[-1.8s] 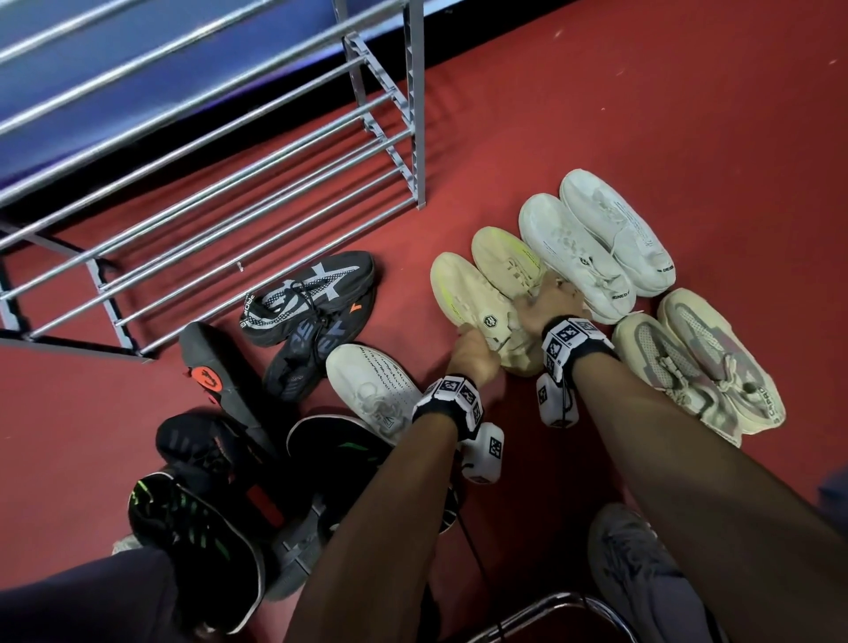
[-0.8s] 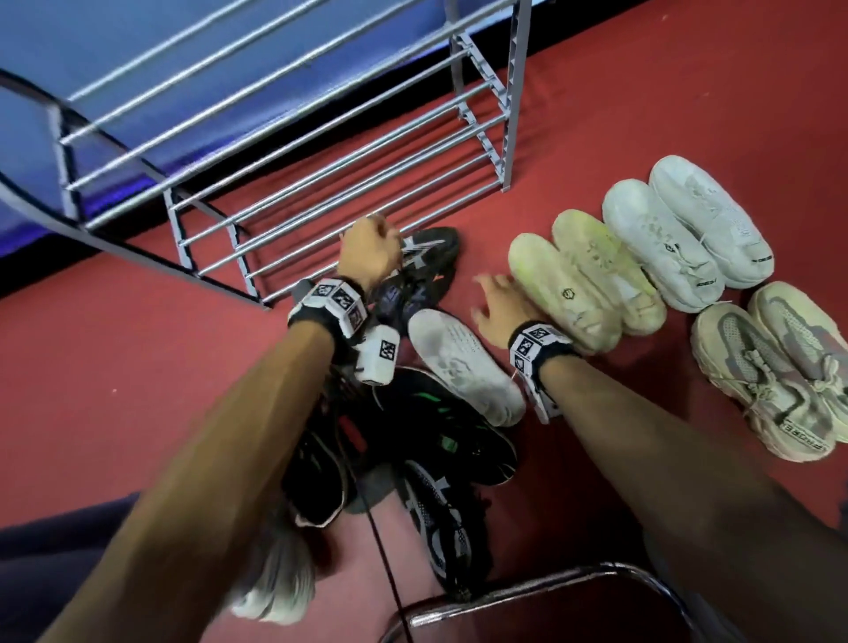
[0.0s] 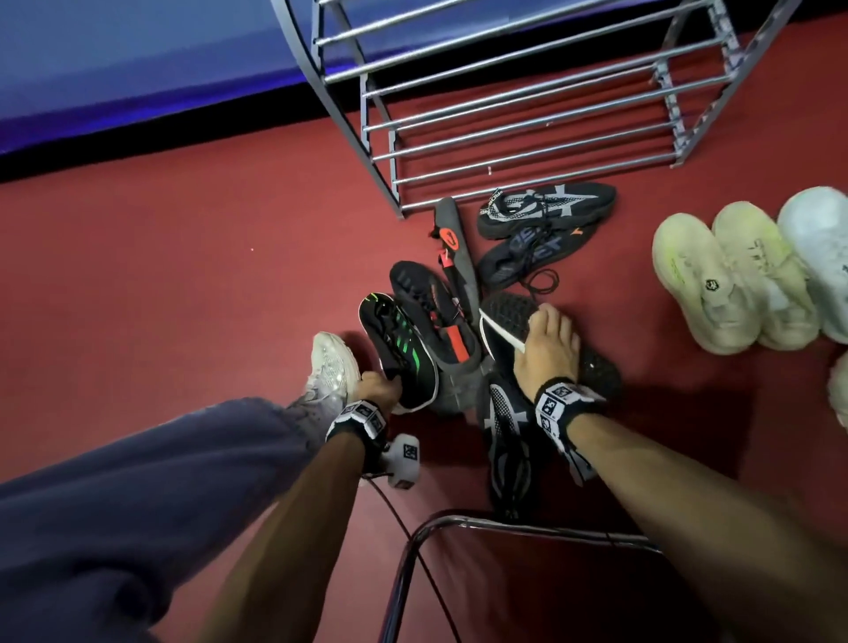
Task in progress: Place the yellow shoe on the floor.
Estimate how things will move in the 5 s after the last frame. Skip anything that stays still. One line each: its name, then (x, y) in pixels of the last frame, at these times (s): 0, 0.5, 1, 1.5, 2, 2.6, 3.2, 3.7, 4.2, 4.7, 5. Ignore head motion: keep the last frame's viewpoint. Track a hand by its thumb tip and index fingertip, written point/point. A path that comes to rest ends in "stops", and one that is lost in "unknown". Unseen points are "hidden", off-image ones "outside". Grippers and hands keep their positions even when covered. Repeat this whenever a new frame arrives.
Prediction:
white knit sneaker with dashes: hidden hidden hidden hidden hidden (736, 185) (586, 307) (576, 317) (575, 294) (571, 306) (605, 301)
white knit sneaker with green mark: hidden hidden hidden (414, 364) (434, 241) (499, 166) (518, 294) (521, 289) (516, 290) (514, 304) (523, 302)
black sneaker with green tongue label: (546, 345) (540, 352) (535, 347) (537, 345) (560, 388) stops
black sneaker with green stripes: (399, 350) (399, 350) (399, 350) (416, 305) (444, 300) stops
left hand: (400, 375)/(380, 390) (406, 373)/(394, 387) (399, 373)/(398, 388) (425, 328)/(429, 352) (398, 230)/(397, 240) (479, 229)/(490, 236) (487, 334)/(483, 333) (529, 313)/(490, 295) (503, 318)/(484, 297) (508, 327)/(482, 307) (519, 327)/(485, 308)
right hand: (524, 354)/(537, 326) (507, 367)/(522, 353) (509, 369)/(523, 354) (534, 376)/(554, 314) (545, 287)/(587, 245) (762, 162)/(687, 181) (574, 320)/(594, 311) (570, 332)/(581, 335) (580, 315)/(574, 315) (575, 320)/(580, 312) (605, 327)/(610, 322)

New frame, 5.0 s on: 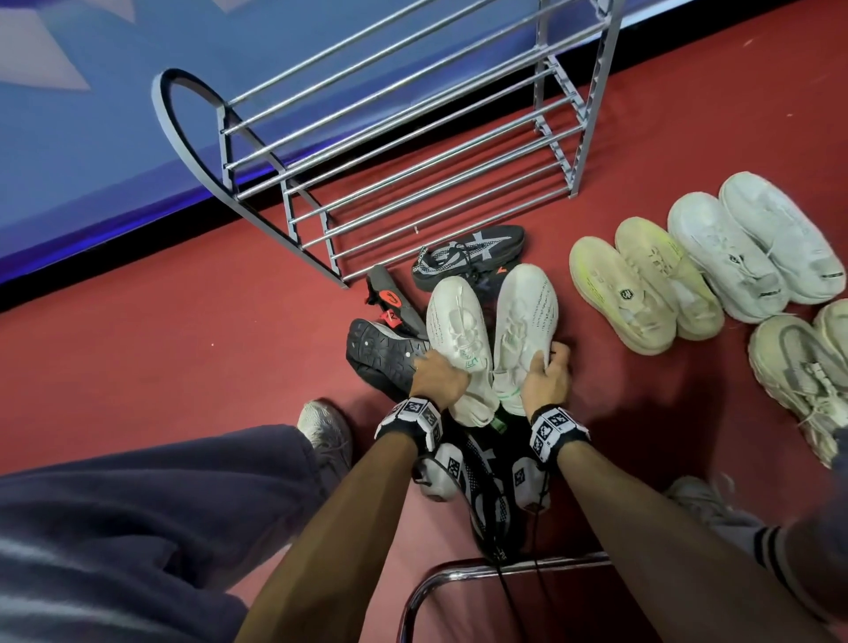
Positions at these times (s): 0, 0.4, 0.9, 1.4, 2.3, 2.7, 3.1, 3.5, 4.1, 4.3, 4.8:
white knit sneaker with dashes: (525, 335) (508, 339) (516, 361) (519, 355) (658, 186) (741, 340) (740, 388) (740, 423) (745, 405) (741, 404) (730, 386)
white knit sneaker with green mark: (461, 347) (458, 349) (462, 359) (467, 361) (543, 221) (659, 362) (662, 437) (706, 448) (721, 441) (722, 438) (707, 430)
left hand: (461, 371)/(430, 360) (458, 376)/(450, 372) (466, 383)/(447, 375) (461, 389)/(447, 377) (543, 258)/(531, 228) (651, 413)/(647, 396) (659, 467)/(665, 471) (716, 470)/(702, 477) (682, 460)/(682, 432) (697, 464)/(666, 417) (702, 458)/(651, 412)
right hand: (539, 354)/(544, 348) (515, 341)/(524, 342) (535, 366)/(535, 369) (539, 360)/(539, 359) (705, 226)/(701, 185) (801, 356)/(800, 329) unknown

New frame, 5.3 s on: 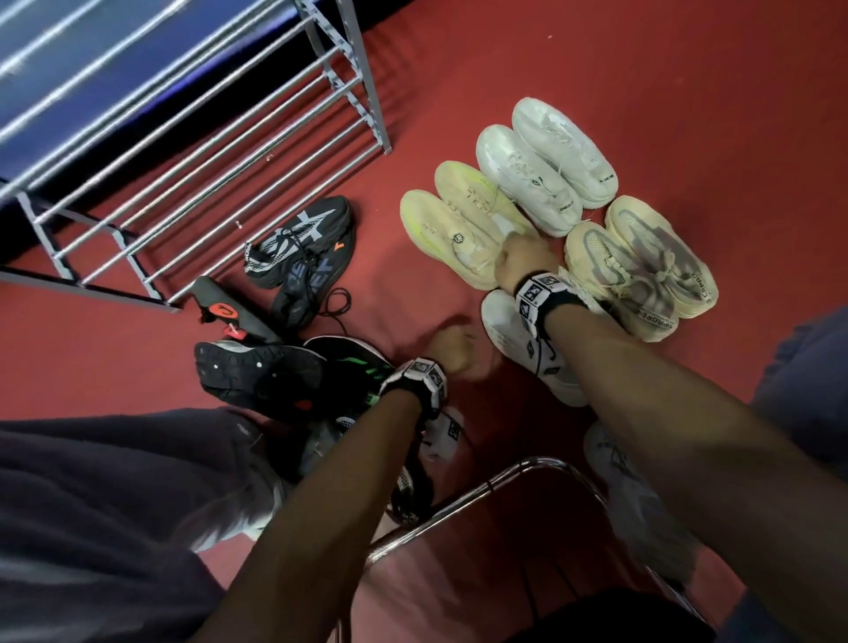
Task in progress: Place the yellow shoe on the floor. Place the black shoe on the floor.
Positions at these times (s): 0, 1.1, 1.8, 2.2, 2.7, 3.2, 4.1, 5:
black sneaker with green tongue label: (355, 371) (360, 354) (390, 327) (393, 327) (411, 266) (414, 264) (410, 283) (420, 303)
black sneaker with green stripes: (261, 375) (243, 366) (303, 364) (306, 350) (304, 252) (379, 298) (372, 303) (377, 331)
left hand: (472, 352)/(476, 344) (262, 383)/(250, 359) (300, 391)/(265, 353) (301, 361)/(277, 353) (301, 254)/(294, 264) (377, 312)/(375, 317) (370, 348)/(358, 347) (366, 345)/(358, 342)
right hand: (505, 256)/(511, 254) (375, 339)/(371, 328) (399, 343)/(424, 294) (400, 340)/(418, 296) (441, 265)/(442, 244) (444, 258)/(442, 238) (440, 280)/(436, 257) (447, 310)/(443, 282)

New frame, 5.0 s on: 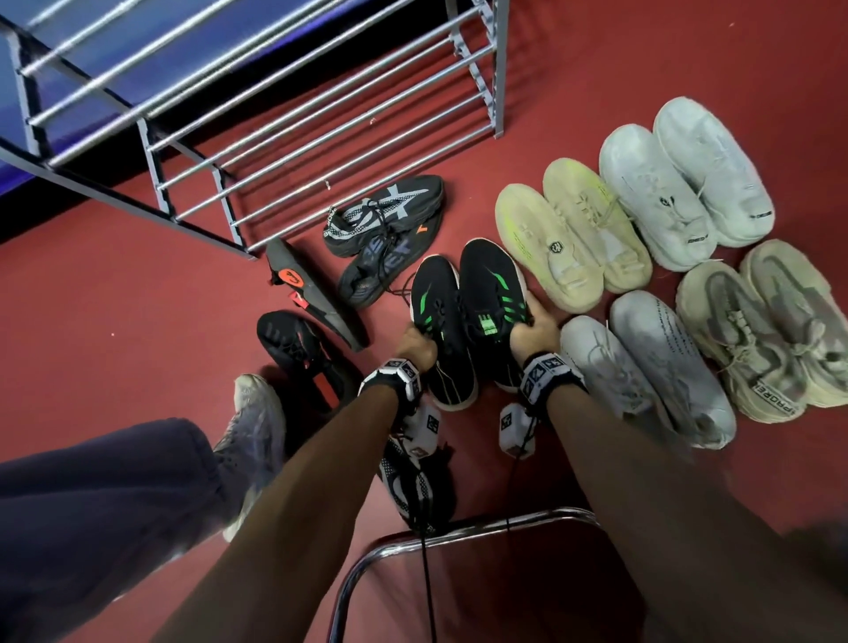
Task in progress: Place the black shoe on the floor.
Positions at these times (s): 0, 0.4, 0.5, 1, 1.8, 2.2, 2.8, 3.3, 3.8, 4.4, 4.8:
black sneaker with green tongue label: (494, 312) (474, 292) (469, 287) (478, 267) (479, 261) (478, 263) (475, 263) (477, 260) (482, 265) stops
black sneaker with green stripes: (443, 331) (425, 308) (423, 311) (439, 296) (431, 293) (411, 291) (411, 291) (411, 291) (411, 291) hidden hidden
dark 75L sneaker with orange ticks: (388, 259) (388, 259) (388, 259) (388, 259) (388, 259) (388, 259) (353, 238) (259, 300) (340, 309) (408, 306) (409, 306)
black sneaker with red heel stripe: (313, 293) (313, 293) (313, 293) (313, 293) (313, 293) (313, 293) (313, 293) (313, 293) (313, 293) (285, 314) (285, 310)
left hand: (426, 339)/(418, 334) (406, 313)/(399, 323) (406, 320)/(401, 326) (429, 319)/(430, 323) (418, 316)/(408, 312) (387, 275)/(373, 276) (357, 277)/(320, 234) (297, 313)/(268, 290) (365, 366)/(352, 317) (310, 340)/(317, 283) (328, 321)/(320, 275)

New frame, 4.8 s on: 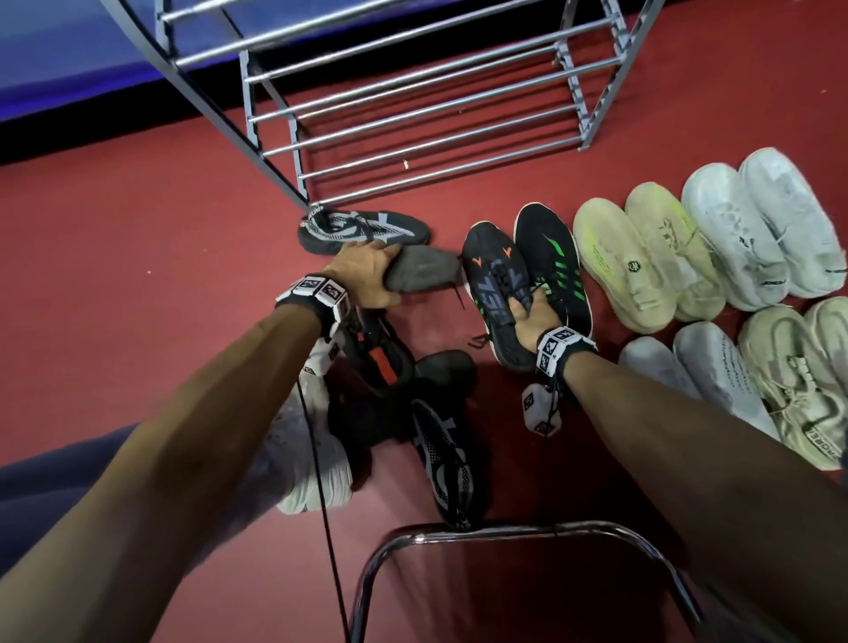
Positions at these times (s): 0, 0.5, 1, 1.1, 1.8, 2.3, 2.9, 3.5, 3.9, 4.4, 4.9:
second dark 75L sneaker with orange ticks: (404, 395) (404, 395) (404, 395) (404, 395) (358, 386) (286, 344) (431, 302) (465, 300) (461, 280) (293, 305) (329, 300)
black sneaker with red heel stripe: (404, 269) (432, 304) (446, 311) (446, 311) (446, 311) (446, 311) (446, 311) (466, 249) (434, 306) (244, 299) (281, 274)
second black sneaker with red heel stripe: (378, 353) (378, 353) (352, 322) (350, 322) (262, 277) stops
left hand: (402, 295)/(398, 249) (425, 333)/(405, 320) (410, 403)/(408, 355) (398, 408)/(399, 366) (402, 381)/(379, 343) (323, 327)/(323, 307) (421, 353)/(407, 311) (470, 301)/(463, 318) (455, 300)/(442, 307) (270, 318)/(235, 297) (310, 315)/(299, 296)

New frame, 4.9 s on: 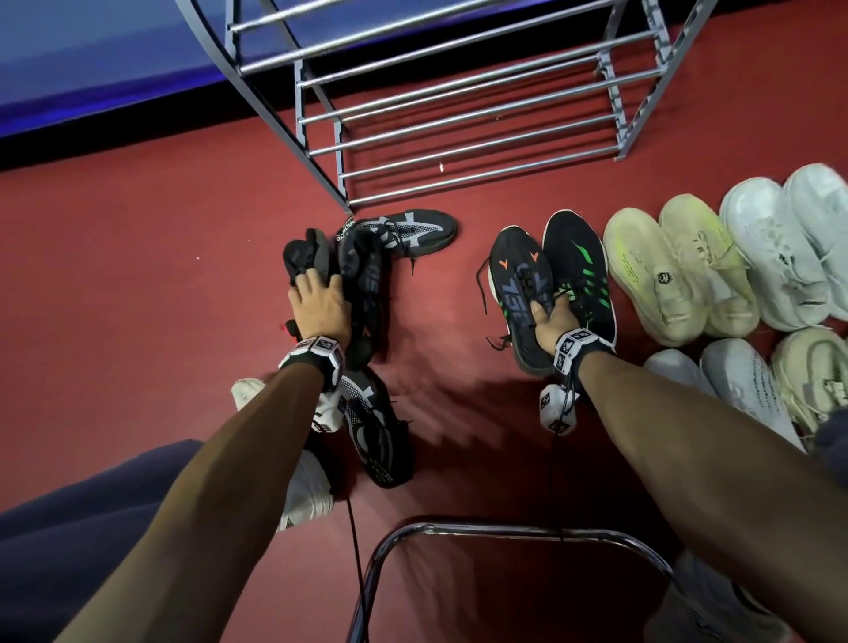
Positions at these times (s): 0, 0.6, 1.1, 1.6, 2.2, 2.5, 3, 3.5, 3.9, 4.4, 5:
dark 75L sneaker with orange ticks: (523, 298) (522, 298) (523, 298) (476, 297) (467, 308) stops
second dark 75L sneaker with orange ticks: (360, 292) (428, 334) (451, 327) (401, 317) (418, 315) stops
black sneaker with red heel stripe: (318, 265) (336, 289) (336, 289) (336, 289) (336, 289) (336, 289) (336, 289) (336, 289) (336, 289) (336, 289) hidden
black and white patterned sneaker: (400, 233) (400, 233) (400, 233) (400, 233) (400, 233) (400, 233) (400, 233) (400, 233) (400, 233) (406, 227) (407, 183)
left hand: (341, 306)/(332, 288) (453, 323)/(464, 323) (459, 356)/(426, 352) (388, 347)/(384, 337) (400, 344)/(403, 335) (401, 343)/(398, 337) (401, 347)/(400, 341) (395, 344)/(393, 336) (401, 342)/(396, 339) (392, 257)/(379, 225) (398, 209)/(385, 205)
right hand: (535, 303)/(559, 297) (535, 302)/(560, 294) (537, 304)/(560, 295) (486, 325)/(500, 308) (482, 319)/(488, 322) (489, 327)/(491, 322) (487, 328)/(491, 324) (491, 328)/(488, 329) (477, 305)/(497, 332) (504, 296)/(510, 308) (504, 289)/(505, 312)

